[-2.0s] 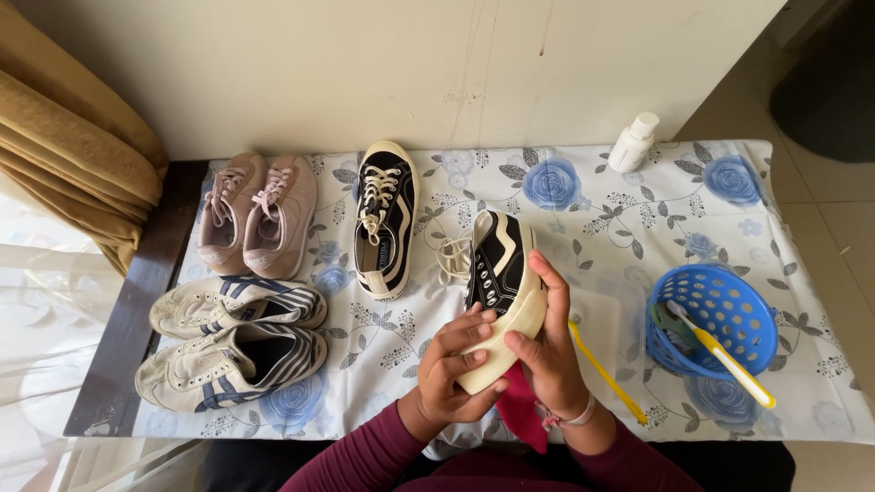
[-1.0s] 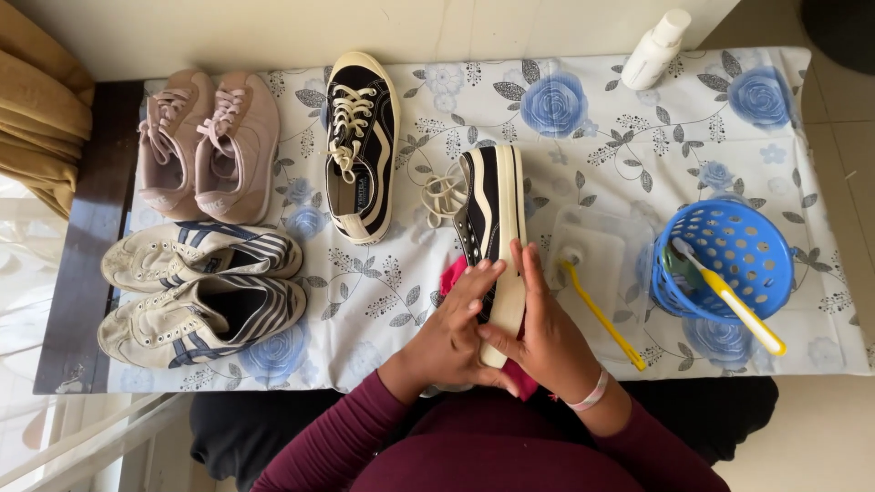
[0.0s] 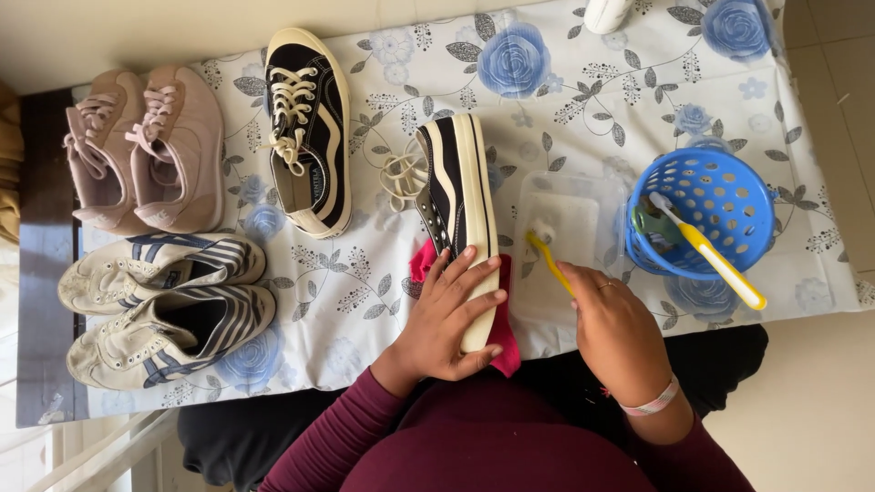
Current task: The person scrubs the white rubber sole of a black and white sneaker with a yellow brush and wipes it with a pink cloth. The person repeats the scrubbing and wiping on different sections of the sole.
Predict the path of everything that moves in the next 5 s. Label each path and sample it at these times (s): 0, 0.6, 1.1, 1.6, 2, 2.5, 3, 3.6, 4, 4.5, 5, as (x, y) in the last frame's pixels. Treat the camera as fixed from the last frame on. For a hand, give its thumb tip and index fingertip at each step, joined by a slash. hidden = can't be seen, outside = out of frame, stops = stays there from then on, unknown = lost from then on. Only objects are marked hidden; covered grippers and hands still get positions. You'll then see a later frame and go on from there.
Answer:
slim yellow brush: (567, 283) (581, 268) (580, 276) (586, 269) (577, 276) (585, 272) (612, 253) (562, 294) (550, 291) stops
left hand: (503, 353)/(509, 296) (534, 314)/(526, 261) (528, 308)/(520, 251) (528, 310)/(518, 252) (530, 310)/(517, 252) (529, 310)/(516, 253) (538, 344)/(499, 251) (478, 324)/(495, 225) (475, 334)/(501, 227) (448, 276)/(497, 237) (449, 272)/(493, 237)
right hand: (580, 302)/(558, 265) (587, 301)/(592, 276) (582, 310)/(583, 269) (587, 310)/(586, 259) (583, 312)/(579, 263) (588, 310)/(585, 263) (619, 305)/(620, 254) (574, 327)/(565, 284) (564, 316)/(551, 290) (575, 321)/(549, 288) (581, 316)/(549, 288)

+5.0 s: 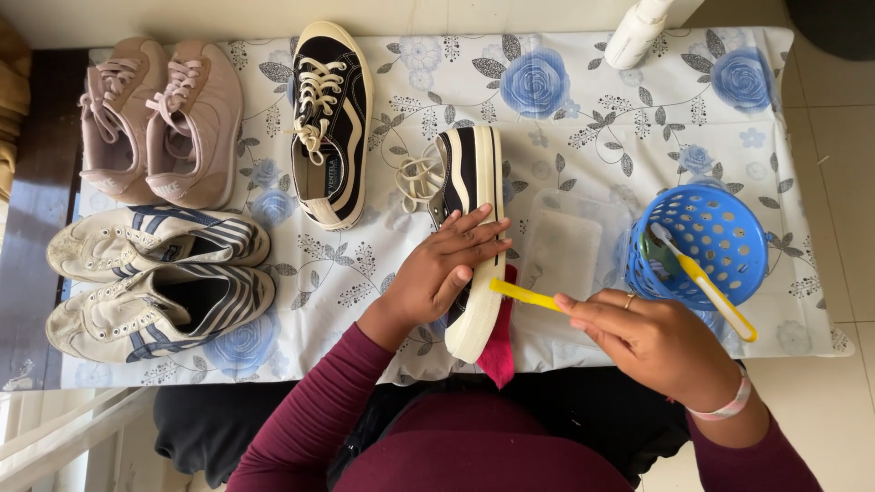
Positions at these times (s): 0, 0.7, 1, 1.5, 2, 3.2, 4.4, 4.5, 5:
slim yellow brush: (556, 305) (549, 295) (560, 284) (553, 292) (557, 285) (538, 284) (547, 285) (545, 273) (537, 279)
left hand: (468, 270)/(509, 243) (518, 236)/(505, 229) (513, 229)/(526, 196) (508, 228)/(525, 192) stops
right hand: (585, 328)/(559, 297) (568, 318)/(555, 303) (588, 301)/(557, 277) (603, 304)/(539, 284) (604, 296)/(542, 276) (607, 287)/(523, 276) (610, 273)/(533, 275) (595, 263)/(529, 262) (593, 267)/(522, 268)

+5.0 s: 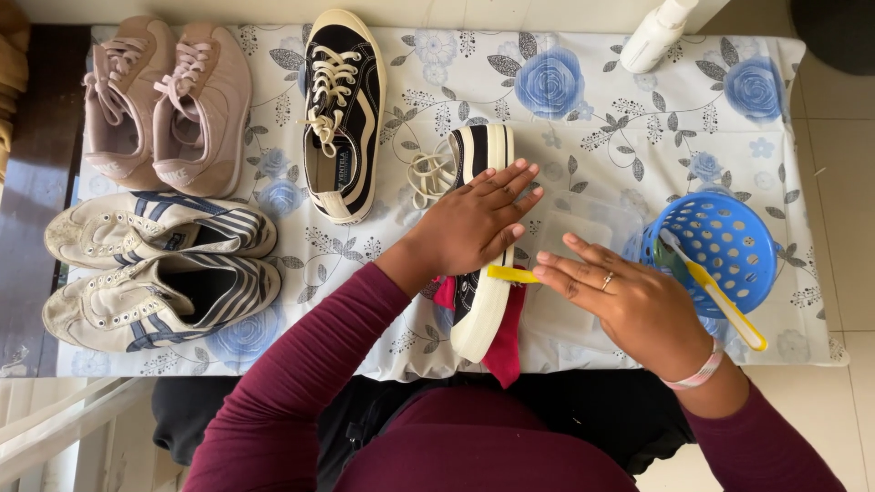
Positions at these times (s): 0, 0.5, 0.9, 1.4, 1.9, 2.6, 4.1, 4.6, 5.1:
slim yellow brush: (552, 282) (546, 285) (553, 298) (547, 301) (553, 296) (555, 281) (560, 294) (555, 298) (552, 297)
right hand: (608, 272)/(538, 270) (581, 272)/(531, 270) (611, 281)/(540, 287) (591, 288)/(535, 291) (606, 287)/(540, 286) (607, 274)/(543, 271) (599, 291)/(547, 282) (591, 301)/(544, 290) (586, 287)/(541, 283)

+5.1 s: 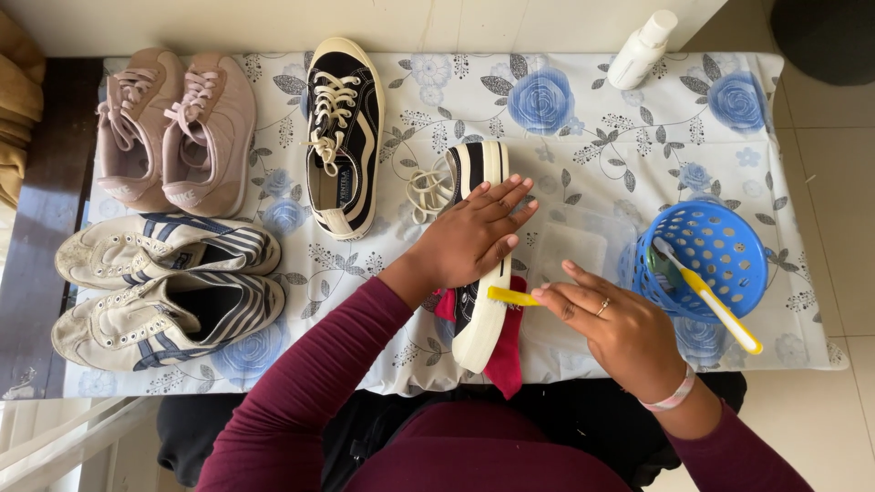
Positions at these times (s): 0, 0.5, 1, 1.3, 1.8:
slim yellow brush: (550, 305) (534, 311) (537, 292) (531, 301) (528, 297)
right hand: (582, 295)/(538, 292) (559, 308)/(521, 302) (562, 287)/(525, 282) (560, 295)/(518, 290) (547, 290)/(514, 286)

